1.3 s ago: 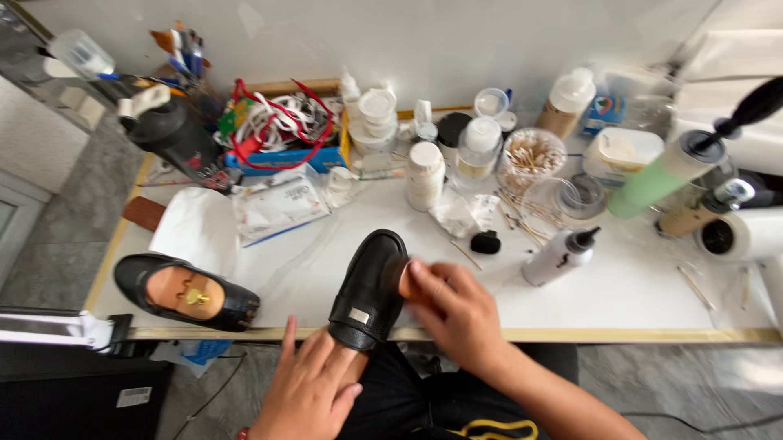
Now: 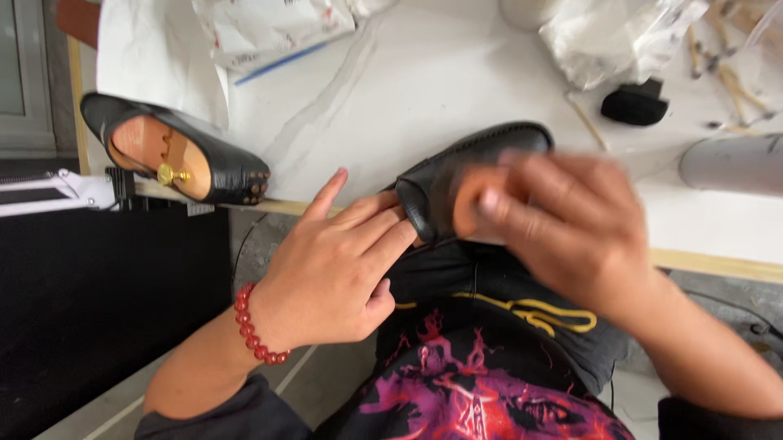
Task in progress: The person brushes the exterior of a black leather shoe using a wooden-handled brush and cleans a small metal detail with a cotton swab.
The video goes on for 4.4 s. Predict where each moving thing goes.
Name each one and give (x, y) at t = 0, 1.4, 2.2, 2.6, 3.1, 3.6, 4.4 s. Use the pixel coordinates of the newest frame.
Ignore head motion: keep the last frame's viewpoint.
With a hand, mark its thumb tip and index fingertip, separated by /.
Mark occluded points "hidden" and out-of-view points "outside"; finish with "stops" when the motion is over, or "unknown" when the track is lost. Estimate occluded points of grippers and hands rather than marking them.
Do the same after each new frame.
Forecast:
black leather loafer with shoe tree: (426, 202) (424, 193) (457, 221) (442, 223) (443, 221) (420, 218) (416, 213)
wooden shoe brush: (502, 199) (453, 239) (473, 175) (495, 216) (542, 173) (496, 163) (519, 184)
left hand: (381, 287)/(415, 222) (376, 289)/(422, 233) (403, 303)/(441, 243) (419, 311)/(452, 245) (461, 191)/(459, 12) (375, 234)/(354, 164) (355, 233)/(373, 161)
right hand: (488, 240)/(469, 217) (475, 235)/(444, 218) (504, 215)/(468, 164) (514, 250)/(484, 198) (542, 211)/(528, 158) (496, 212)/(474, 169) (504, 227)/(487, 229)

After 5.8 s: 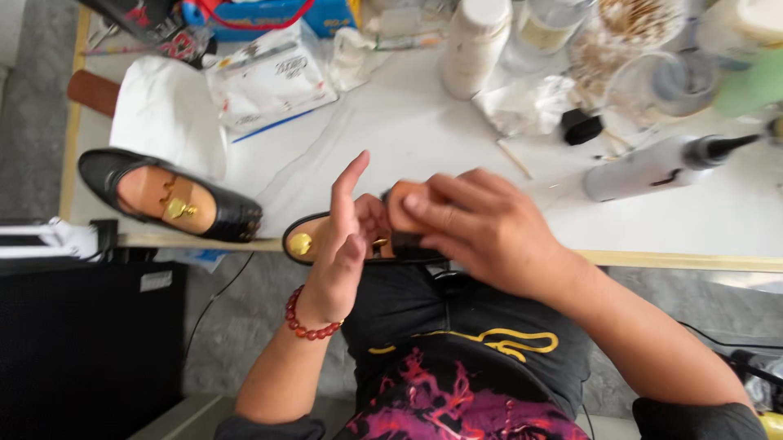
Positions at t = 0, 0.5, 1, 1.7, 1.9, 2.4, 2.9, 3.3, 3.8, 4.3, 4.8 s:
black leather loafer with shoe tree: (394, 244) (413, 205) (417, 207) (414, 202) (410, 202) (407, 202) (412, 193) (421, 188) (432, 212) (434, 219) (431, 212)
wooden shoe brush: (428, 205) (487, 197) (514, 200) (522, 186) (481, 231) (459, 249) (462, 204) (440, 227) (532, 189) (497, 244) (511, 205)
left hand: (352, 243)/(363, 152) (366, 222)/(371, 144) (373, 222)/(373, 151) (380, 241)/(381, 163) (380, 234)/(384, 161) (394, 234)/(387, 154) (351, 214)/(384, 147) (347, 204)/(378, 141) (396, 230)/(403, 165) (414, 245)/(426, 180) (415, 241)/(426, 159)
right hand: (452, 240)/(431, 197) (484, 225)/(463, 204) (490, 244)/(469, 238) (492, 244)/(469, 238) (475, 255)/(461, 249) (457, 266)/(439, 255) (444, 232)/(426, 222) (448, 243)/(434, 227) (522, 220)/(550, 138) (472, 313)/(453, 271) (437, 291)/(463, 240)

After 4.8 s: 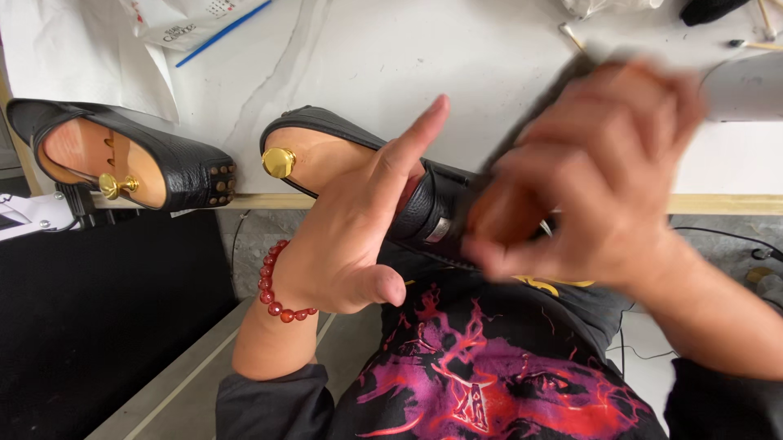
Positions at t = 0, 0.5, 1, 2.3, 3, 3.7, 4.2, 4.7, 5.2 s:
black leather loafer with shoe tree: (422, 205) (434, 206) (432, 211) (388, 193) (388, 192) (385, 194) (387, 211) (377, 206) (415, 188)
wooden shoe brush: (557, 159) (550, 170) (504, 224) (455, 248) (447, 262) (435, 274) (561, 121) (445, 245) (490, 182)
left hand: (380, 294)/(421, 98) (408, 290)/(418, 103) (414, 306)/(424, 105) (383, 186)/(403, 184) (385, 191)/(412, 186) (388, 198)/(397, 195) (370, 202)/(396, 198) (382, 197)/(395, 196) (397, 197)/(414, 166)
right hand: (446, 283)/(481, 211) (451, 277)/(476, 256) (450, 270)/(504, 243) (457, 315)/(475, 262) (451, 307)/(468, 279) (447, 333)/(464, 295) (480, 241)/(565, 186) (431, 322)/(457, 296) (417, 283)/(461, 273)

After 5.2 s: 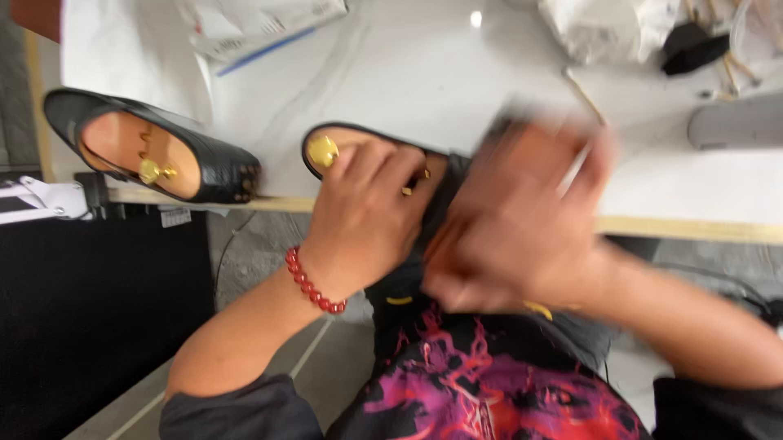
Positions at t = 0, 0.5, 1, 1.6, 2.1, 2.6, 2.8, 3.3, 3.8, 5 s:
black leather loafer with shoe tree: (434, 196) (442, 198) (439, 198) (438, 197) (443, 193) (441, 185) (441, 190) (446, 174) (390, 154) (431, 178)
wooden shoe brush: (508, 189) (607, 205) (512, 227) (618, 224) (545, 258) (506, 252) (530, 247) (502, 226) (492, 176) (581, 235)
left hand: (417, 203)/(435, 175) (411, 215)/(430, 186) (410, 218)/(432, 183) (411, 206)/(437, 178) (415, 205)/(432, 177) (418, 208)/(429, 181) (420, 204)/(429, 181) (417, 210)/(428, 185) (415, 208)/(419, 195) (405, 199)/(410, 175)
right hand: (436, 282)/(480, 272) (509, 281)/(599, 258) (458, 293)/(518, 262) (530, 307)/(603, 248) (529, 297)/(533, 235) (492, 274)/(487, 242) (495, 273)/(492, 240) (484, 260)/(482, 214) (499, 230)/(501, 154) (556, 258)/(546, 235)

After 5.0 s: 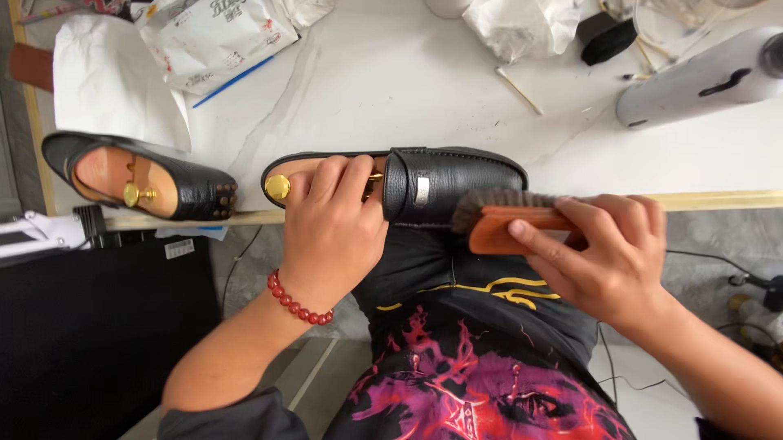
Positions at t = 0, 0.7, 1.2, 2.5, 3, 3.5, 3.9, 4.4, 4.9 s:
black leather loafer with shoe tree: (399, 186) (406, 204) (400, 213) (425, 233) (414, 246) (391, 223) (382, 202) (394, 207) (467, 179)
wooden shoe brush: (532, 222) (558, 233) (425, 286) (550, 237) (588, 252) (560, 215) (494, 205) (527, 196) (525, 233)
left hand: (378, 206)/(380, 185) (328, 221)/(310, 217) (333, 262)/(320, 266) (370, 287)/(367, 292) (365, 311)/(350, 304) (423, 283)/(345, 210) (325, 217)/(394, 232) (362, 249)/(395, 211) (441, 293)/(437, 221)
right hand: (517, 247)/(498, 224) (560, 246)/(580, 222) (419, 312)/(388, 331) (556, 261)/(587, 210) (605, 269)/(612, 214) (582, 239)/(575, 185) (528, 199)/(482, 175) (551, 205)/(520, 155) (539, 232)/(528, 215)

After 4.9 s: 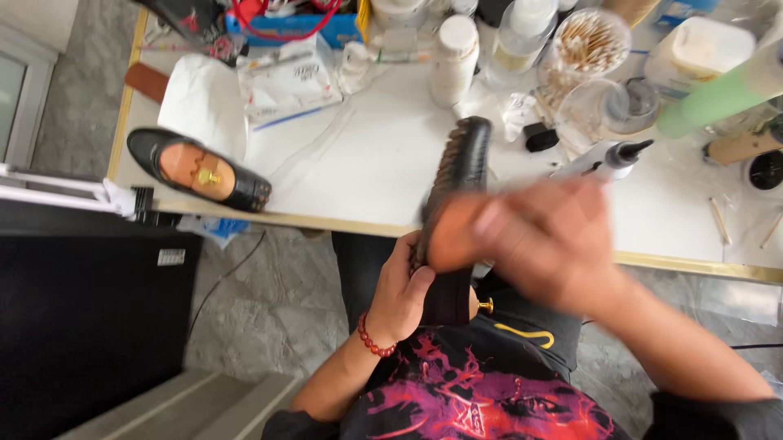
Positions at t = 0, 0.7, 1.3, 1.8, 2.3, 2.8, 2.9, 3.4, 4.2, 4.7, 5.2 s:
black leather loafer with shoe tree: (453, 202) (446, 269) (409, 250) (403, 243) (376, 257) (377, 198) (381, 179) (405, 189) (412, 171) (398, 183) (392, 170)
wooden shoe brush: (489, 226) (530, 170) (464, 181) (422, 186) (478, 213) (496, 230) (477, 226) (459, 203) (446, 213) (435, 214) (416, 216)
left hand: (428, 274)/(426, 235) (399, 271)/(447, 263) (360, 257)/(434, 271) (393, 310)/(367, 287) (327, 216)/(306, 234) (359, 120)/(339, 127) (365, 99)/(342, 107) (367, 100)/(358, 107) (409, 125)/(398, 116) (414, 142)/(421, 142) (409, 138)/(413, 140)
right hand: (498, 232)/(491, 208) (551, 182)/(541, 130) (466, 199)/(474, 154) (430, 208)/(432, 157) (492, 232)/(491, 181) (506, 248)/(510, 204) (495, 242)/(488, 202) (410, 241)/(440, 198) (408, 251)/(431, 197) (403, 252)/(425, 202) (397, 232)/(423, 196)

